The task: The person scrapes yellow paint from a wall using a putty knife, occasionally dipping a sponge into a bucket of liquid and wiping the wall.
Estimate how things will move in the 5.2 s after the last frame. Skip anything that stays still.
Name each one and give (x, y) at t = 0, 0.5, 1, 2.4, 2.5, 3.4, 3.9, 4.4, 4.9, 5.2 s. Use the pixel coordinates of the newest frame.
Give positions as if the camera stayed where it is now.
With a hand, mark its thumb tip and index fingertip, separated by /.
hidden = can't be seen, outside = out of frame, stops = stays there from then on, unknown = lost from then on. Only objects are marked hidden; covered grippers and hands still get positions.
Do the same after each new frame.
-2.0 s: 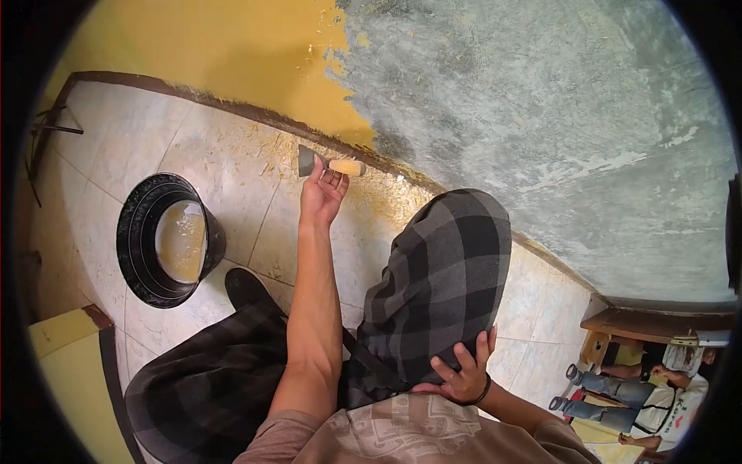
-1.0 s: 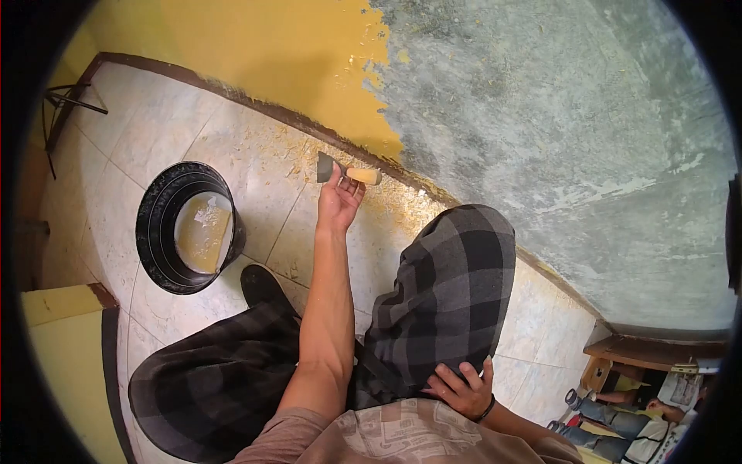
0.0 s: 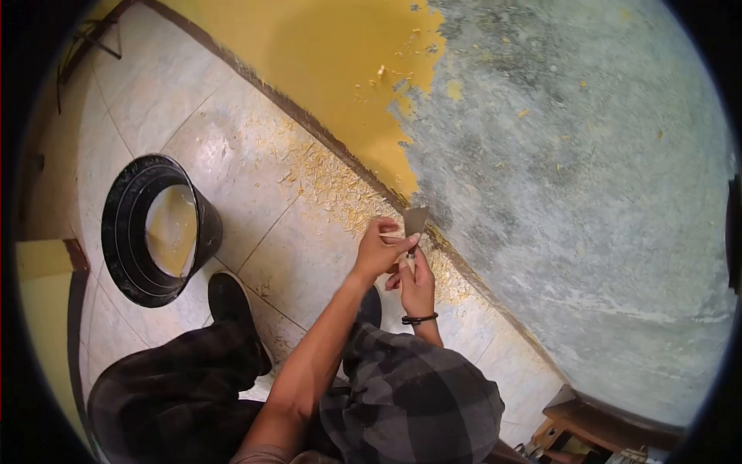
putty knife with wooden handle: (412, 245) (421, 236) (424, 233) (421, 228) (414, 222) (411, 222) (421, 231) (419, 232) (410, 233) (416, 230)
left hand: (413, 232)/(408, 236) (431, 237)/(418, 213) (430, 230)/(421, 210) (422, 223)/(415, 204) (417, 221)/(411, 202) (414, 225)/(409, 205) (419, 230)/(416, 209) stops
right hand: (397, 263)/(406, 241) (414, 248)/(424, 233) (426, 241)/(422, 239) (417, 236)/(418, 230) (411, 235)/(414, 226) (410, 235)/(409, 229) (420, 240)/(417, 237) stops

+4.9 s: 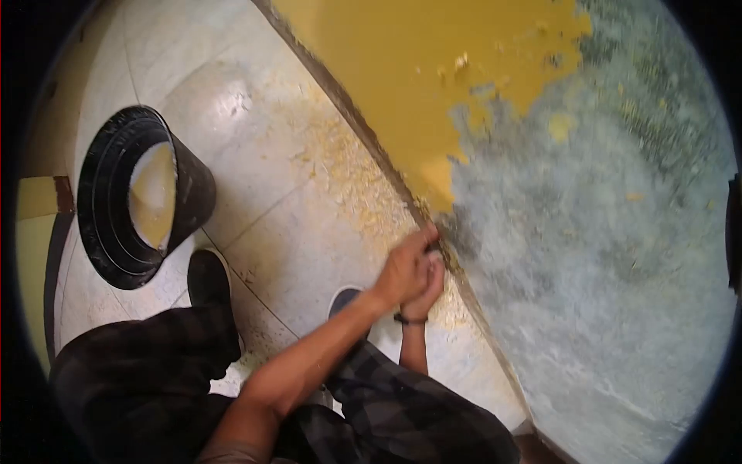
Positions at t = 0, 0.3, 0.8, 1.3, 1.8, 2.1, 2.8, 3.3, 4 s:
putty knife with wooden handle: (427, 254) (436, 255) (434, 244) (439, 252) (433, 231) (437, 251) (429, 240) (429, 243) (436, 257)
left hand: (430, 259)/(432, 235) (436, 258)/(438, 233) (435, 250)/(435, 225) (438, 254)/(440, 230) (435, 235)/(433, 211) (442, 257)/(438, 230) (429, 239)/(426, 215) (434, 247)/(432, 220) (444, 263)/(439, 235)
right hand: (426, 266)/(427, 256) (432, 264)/(430, 260) (428, 255)/(423, 253) (435, 260)/(434, 251) (431, 247)/(428, 245) (442, 253)/(435, 246) (425, 243)/(421, 235) (428, 249)/(423, 241) (431, 267)/(433, 252)

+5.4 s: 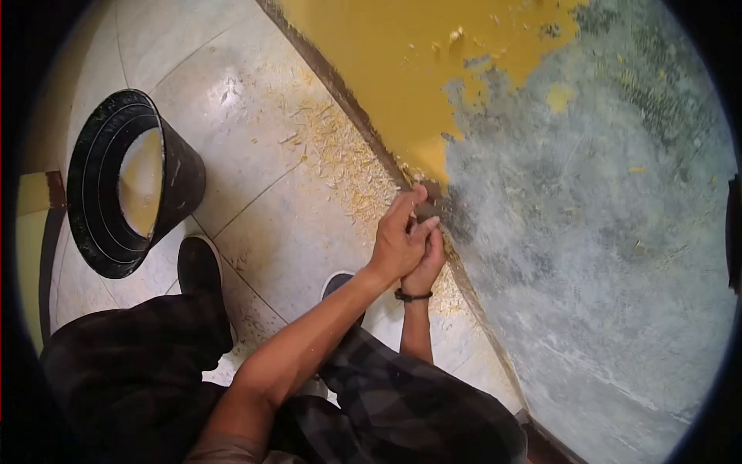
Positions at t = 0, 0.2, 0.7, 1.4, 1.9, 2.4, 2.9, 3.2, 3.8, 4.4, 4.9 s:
putty knife with wooden handle: (424, 218) (433, 233) (429, 235) (433, 238) (409, 190) (436, 245) (441, 238) (444, 232) (438, 245) (452, 245) (446, 239)
left hand: (430, 223)/(424, 196) (437, 239)/(434, 207) (437, 239)/(433, 210) (437, 236)/(439, 210) (418, 194)/(410, 169) (441, 249)/(440, 219) (445, 238)/(441, 209) (451, 238)/(445, 211) (448, 246)/(441, 220) (444, 212)/(454, 232) (445, 205)/(448, 229)
right hand: (416, 231)/(415, 222) (430, 239)/(429, 228) (425, 243)/(424, 236) (426, 241)/(427, 231) (404, 215)/(404, 206) (435, 251)/(433, 246) (432, 244)/(435, 231) (431, 245)/(438, 235) (431, 259)/(441, 237) (441, 259)/(451, 229) (436, 251)/(441, 231)

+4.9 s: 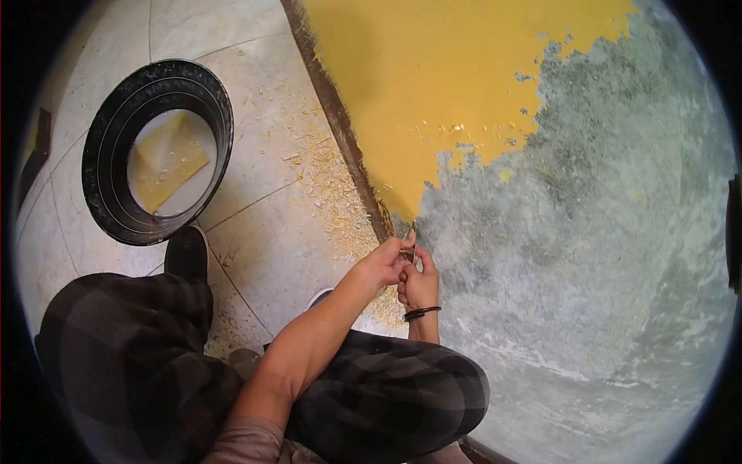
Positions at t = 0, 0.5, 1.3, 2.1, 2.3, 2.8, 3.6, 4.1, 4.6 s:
putty knife with wooden handle: (412, 255) (412, 252) (406, 255) (389, 229) (389, 241) (404, 259) (411, 250) stops
left hand: (413, 231)/(413, 249) (409, 230)/(412, 241) (407, 230)/(408, 250) (390, 211)/(393, 228) (393, 214)/(392, 235) (408, 234)/(408, 250) (419, 248)/(405, 240) (423, 247)/(420, 229) (418, 251)/(418, 237)
right hand: (406, 262)/(409, 249) (406, 258)/(408, 245) (400, 261)/(406, 250) (385, 239)/(390, 230) (384, 245)/(389, 234) (400, 261)/(405, 254) (402, 265)/(415, 249) (408, 257)/(411, 246) (407, 260)/(406, 253)

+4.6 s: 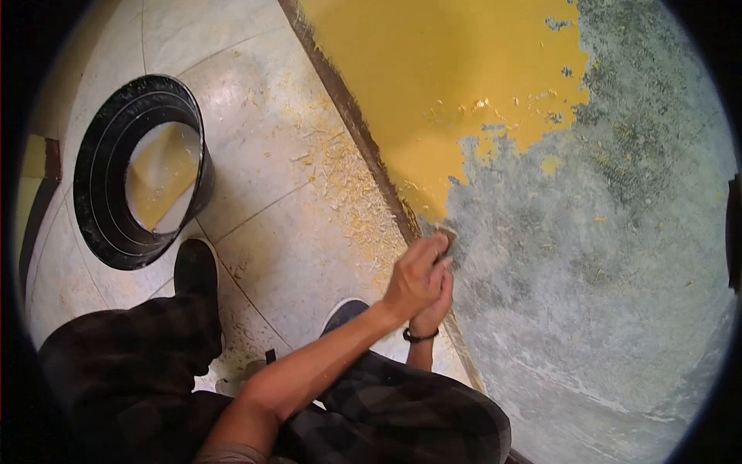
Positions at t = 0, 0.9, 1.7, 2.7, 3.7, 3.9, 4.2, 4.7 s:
putty knife with wooden handle: (438, 262) (436, 264) (431, 260) (429, 261) (429, 251) (427, 232) (433, 257) (439, 263)
left hand: (445, 262)/(444, 244) (444, 263)/(445, 245) (438, 257)/(440, 239) (438, 266)/(438, 238) (436, 254)/(432, 231) (436, 238)/(430, 214) (442, 263)/(436, 239) (448, 264)/(443, 238)
right hand: (432, 271)/(432, 263) (428, 270)/(432, 261) (423, 270)/(432, 258) (425, 265)/(429, 253) (418, 266)/(423, 250) (416, 246)/(421, 231) (429, 262)/(432, 247) (437, 270)/(440, 256)

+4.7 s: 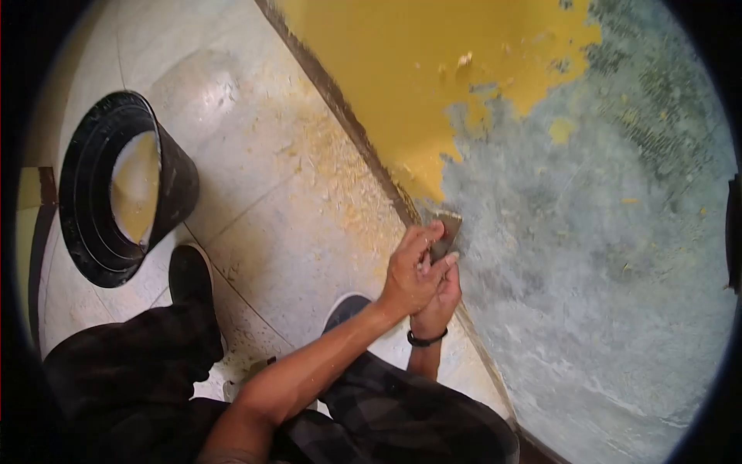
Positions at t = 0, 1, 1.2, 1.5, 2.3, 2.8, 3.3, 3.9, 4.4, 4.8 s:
putty knife with wooden handle: (437, 254) (425, 225) (438, 246) (436, 242) (433, 232) (431, 226) (411, 222) (412, 267) (384, 177) (471, 266)
left hand: (448, 254)/(440, 225) (434, 219)/(419, 198) (445, 251)/(439, 222) (446, 243)/(439, 218) (448, 232)/(443, 222) (442, 224)/(435, 216) (416, 215)/(412, 200) (423, 266)/(415, 240) (394, 182)/(385, 162) (500, 294)/(479, 228)
right hand: (435, 262)/(439, 245) (416, 235)/(419, 220) (429, 269)/(441, 243) (430, 265)/(430, 245) (438, 257)/(436, 240) (441, 238)/(439, 228) (404, 231)/(405, 221) (411, 278)/(420, 257) (384, 186)/(382, 175) (479, 280)/(488, 246)

